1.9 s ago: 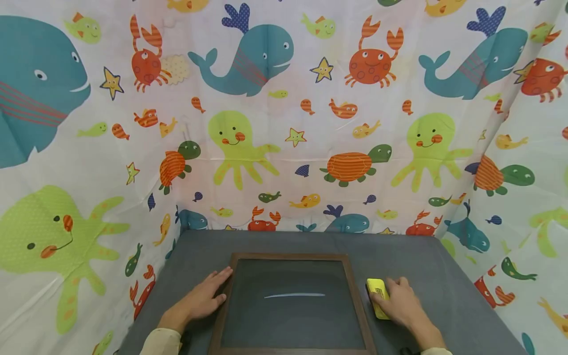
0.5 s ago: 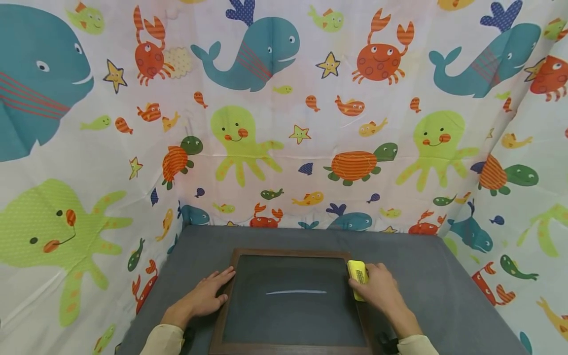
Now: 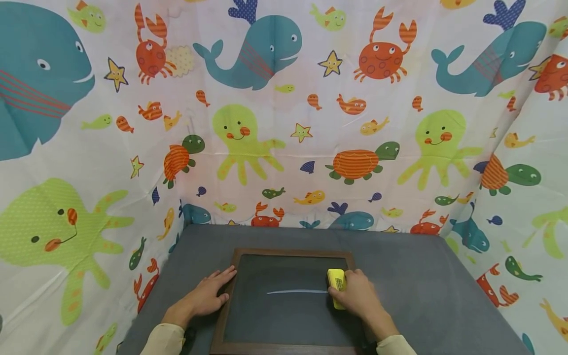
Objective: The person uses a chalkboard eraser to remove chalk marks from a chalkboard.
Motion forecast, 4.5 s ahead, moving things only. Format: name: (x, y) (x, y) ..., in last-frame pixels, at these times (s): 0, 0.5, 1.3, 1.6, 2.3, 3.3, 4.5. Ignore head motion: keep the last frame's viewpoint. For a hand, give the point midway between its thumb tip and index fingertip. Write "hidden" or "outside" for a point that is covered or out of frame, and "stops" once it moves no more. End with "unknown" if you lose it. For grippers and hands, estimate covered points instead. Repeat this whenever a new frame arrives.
yellow chalkboard eraser: (337, 288) (336, 289) (320, 288) (303, 288) (275, 288) (263, 284) (312, 284)
right hand: (339, 283) (337, 288) (320, 285) (303, 285) (275, 284) (263, 282) (313, 281)

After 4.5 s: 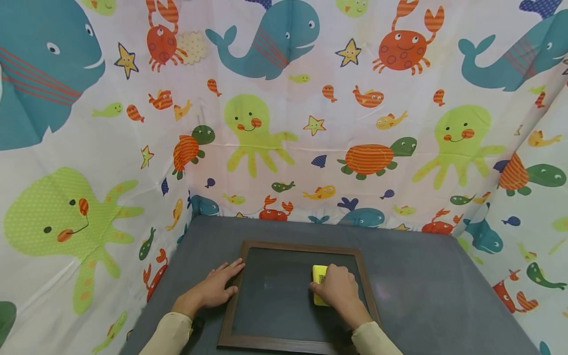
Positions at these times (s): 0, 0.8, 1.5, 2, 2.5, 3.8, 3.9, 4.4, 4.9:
yellow chalkboard eraser: (321, 284) (348, 287) (347, 287) (334, 284) (311, 282) (272, 275) (270, 275) (267, 287) (274, 304)
right hand: (322, 281) (348, 284) (346, 284) (332, 282) (311, 278) (273, 272) (271, 273) (266, 282) (275, 300)

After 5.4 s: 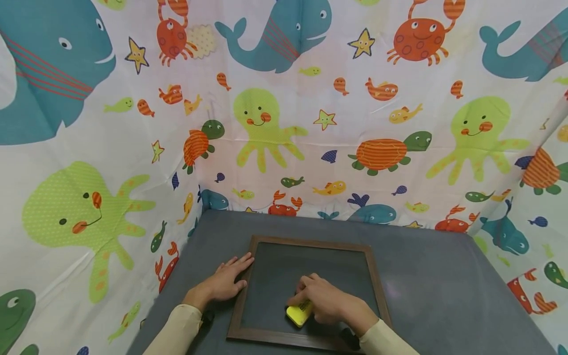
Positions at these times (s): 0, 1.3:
yellow chalkboard eraser: (301, 311) (383, 243)
right hand: (303, 306) (380, 241)

